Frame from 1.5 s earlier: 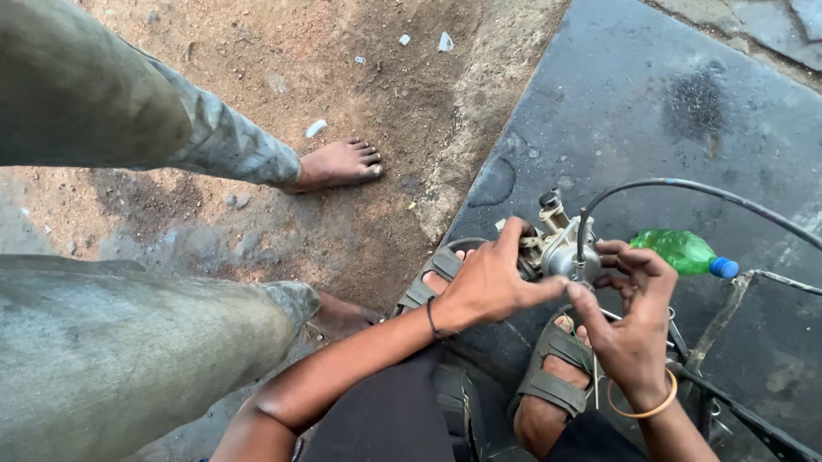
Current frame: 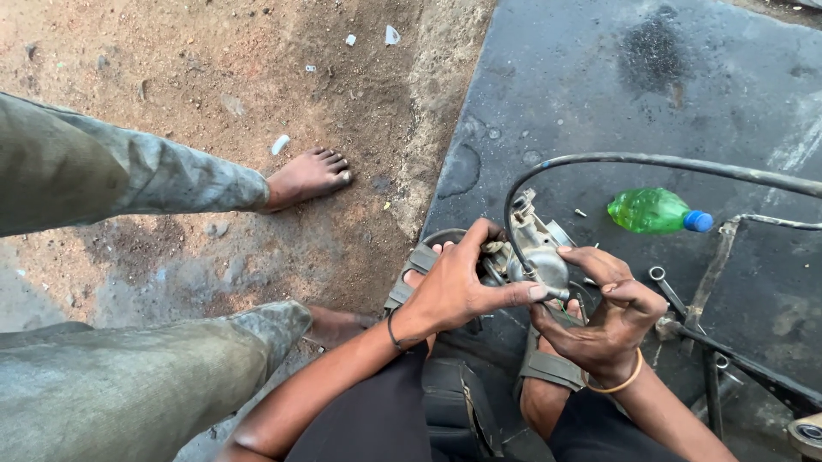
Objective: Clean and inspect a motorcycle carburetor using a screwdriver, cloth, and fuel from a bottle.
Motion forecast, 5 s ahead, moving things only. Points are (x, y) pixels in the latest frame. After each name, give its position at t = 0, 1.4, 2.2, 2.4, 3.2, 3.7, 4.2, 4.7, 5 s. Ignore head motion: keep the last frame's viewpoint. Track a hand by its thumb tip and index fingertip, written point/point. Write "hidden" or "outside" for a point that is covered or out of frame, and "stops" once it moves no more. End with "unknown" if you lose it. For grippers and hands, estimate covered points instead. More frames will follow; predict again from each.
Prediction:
metal carburetor with black hose: (533, 257) (523, 242) (511, 230) (509, 225) (514, 226) (519, 227) (519, 227) (518, 223) (506, 221)
small metal screw: hidden hidden (588, 247) (544, 271) (532, 262) hidden hidden hidden hidden
left hand: (536, 296)/(505, 248) (528, 272)/(500, 242) (524, 258)/(495, 235) (523, 252)/(490, 230) (529, 254)/(488, 232) (530, 253)/(490, 231) (529, 254)/(487, 227) (529, 251)/(486, 225) (517, 245)/(481, 231)
right hand: (531, 292)/(592, 278) (517, 294)/(592, 268) (592, 249)/(606, 252) (567, 273)/(592, 270) (530, 270)/(551, 288) (535, 271)/(556, 291) (531, 272)/(555, 287) (532, 263)/(555, 280) (522, 266)/(551, 268)

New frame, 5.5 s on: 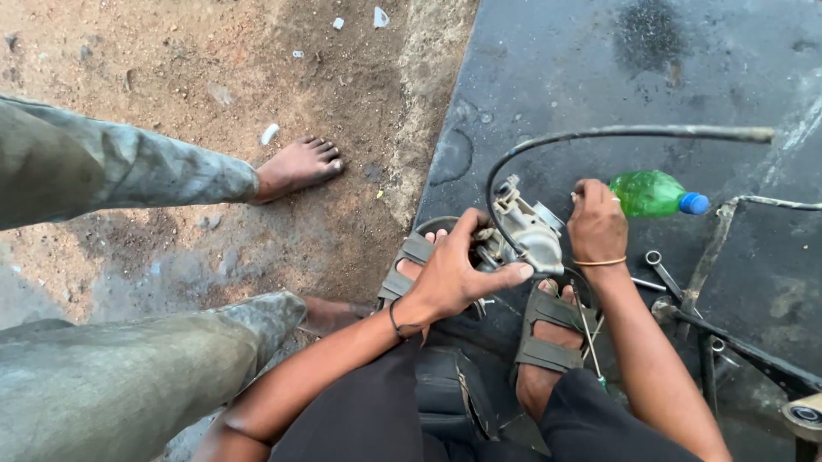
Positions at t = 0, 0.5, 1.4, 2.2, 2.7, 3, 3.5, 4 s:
metal carburetor with black hose: (523, 234) (533, 252) (530, 258) (533, 259) (532, 259) (531, 257) (532, 255) (498, 230)
small metal screw: (574, 196) (591, 248) (564, 256) (553, 248) (543, 250) (551, 245) (546, 247) hidden
left hand: (526, 274)/(497, 232) (528, 295)/(505, 244) (526, 296)/(505, 249) (531, 296)/(507, 248) (533, 295)/(506, 249) (533, 293)/(503, 247) (535, 294)/(500, 244) (503, 256)/(475, 237)
right hand: (577, 197)/(579, 187) (616, 229)/(644, 237) (571, 261)/(581, 242) (572, 248)/(602, 236) (560, 246)/(570, 244) (574, 244)/(564, 245) (566, 251)/(568, 243) (608, 311)/(614, 299)

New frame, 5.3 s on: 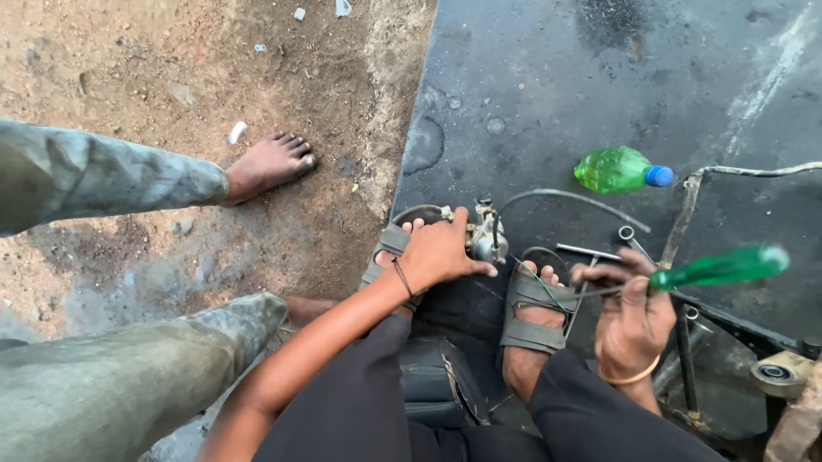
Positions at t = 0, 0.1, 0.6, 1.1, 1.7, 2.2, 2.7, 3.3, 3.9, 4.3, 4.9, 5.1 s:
metal carburetor with black hose: (484, 237) (482, 236) (489, 220) (473, 241) (475, 235) (480, 217) (482, 219) (487, 217) stops
green screwdriver handle: (722, 268) (708, 222) (355, 355) (452, 205) (544, 215) (552, 260) (547, 275) (535, 281) (531, 276) (544, 236) (587, 268) (564, 287)
long steel screwdriver shaft: (597, 293) (612, 272) (630, 276) hidden hidden (660, 302) (696, 257) (663, 288) (644, 293) (635, 266) (753, 264) (720, 242)
left hand: (493, 273)/(457, 225) (490, 275)/(457, 225) (486, 255)/(463, 224) (489, 265)/(454, 215) (486, 261)/(448, 213) (493, 242)/(456, 202) stops
right hand: (641, 276)/(622, 252) (632, 260)/(624, 225) (472, 307)/(456, 245) (502, 251)/(524, 170) (574, 251)/(597, 208) (589, 276)/(594, 248) (598, 268)/(586, 239) (574, 291)/(562, 252) (576, 290)/(567, 231) (607, 255)/(641, 245) (715, 253)/(757, 255) (655, 245)/(679, 242)

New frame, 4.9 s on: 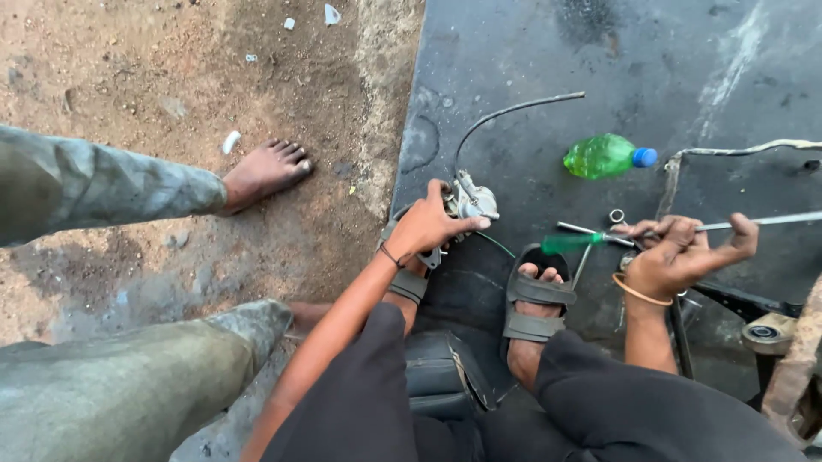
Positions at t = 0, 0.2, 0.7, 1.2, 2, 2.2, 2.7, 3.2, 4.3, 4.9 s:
green screwdriver handle: (570, 241) (552, 259) (536, 261) (523, 245) stops
long steel screwdriver shaft: (719, 226) (689, 205) (576, 142) (530, 137) (544, 138) (546, 145) stops
metal T-handle socket wrench: (584, 257) (584, 257) (584, 257) (584, 257) (584, 257) (584, 257) (601, 229) (608, 255) (566, 234) (594, 270)
left hand: (483, 224)/(440, 190) (483, 225)/(440, 189) (481, 224)/(437, 187) (482, 221)/(434, 183) (481, 220)/(431, 180) (475, 218)/(423, 178) (483, 220)/(433, 180) (483, 222)/(434, 179) (483, 213)/(429, 172) (482, 214)/(429, 170)
right hand: (685, 220)/(722, 218) (631, 216)/(652, 210) (562, 177)/(584, 159) (534, 156)/(518, 160) (531, 165)/(536, 148) (572, 242)/(585, 227) (581, 241)/(602, 228) (593, 287)/(613, 276) (565, 296)/(562, 281) (558, 214)/(560, 199)

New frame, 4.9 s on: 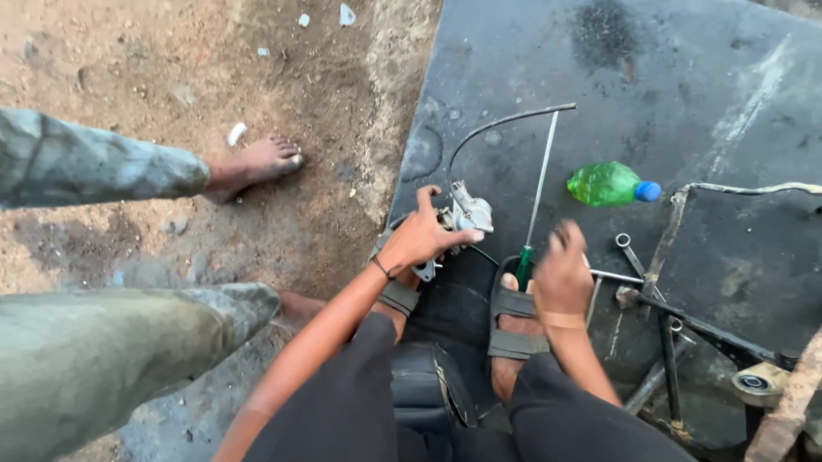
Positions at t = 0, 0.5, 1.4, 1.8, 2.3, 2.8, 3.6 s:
long steel screwdriver shaft: (543, 177) (599, 57) (661, 255) (603, 168) (584, 147) (568, 131) (539, 138)
right hand: (553, 244)/(556, 229) (608, 67)/(589, 70) (594, 266)/(578, 246) (569, 214)/(573, 221) (568, 212)/(558, 215) (561, 197)/(550, 205) (536, 208)/(537, 205)

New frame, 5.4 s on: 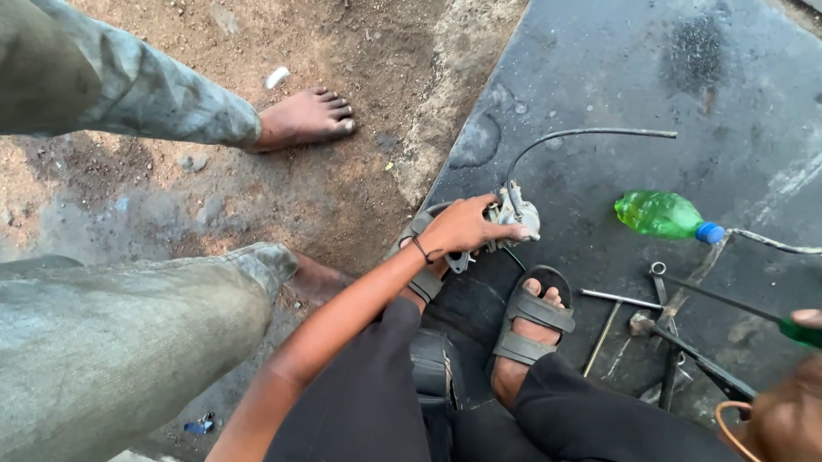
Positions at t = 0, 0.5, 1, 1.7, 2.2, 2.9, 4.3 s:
green screwdriver handle: hidden (784, 302) (783, 294) (787, 297) (766, 293) (723, 279) (721, 291)
long steel screwdriver shaft: hidden (607, 260) (608, 259) (609, 260) (603, 259) (579, 254) (580, 258)

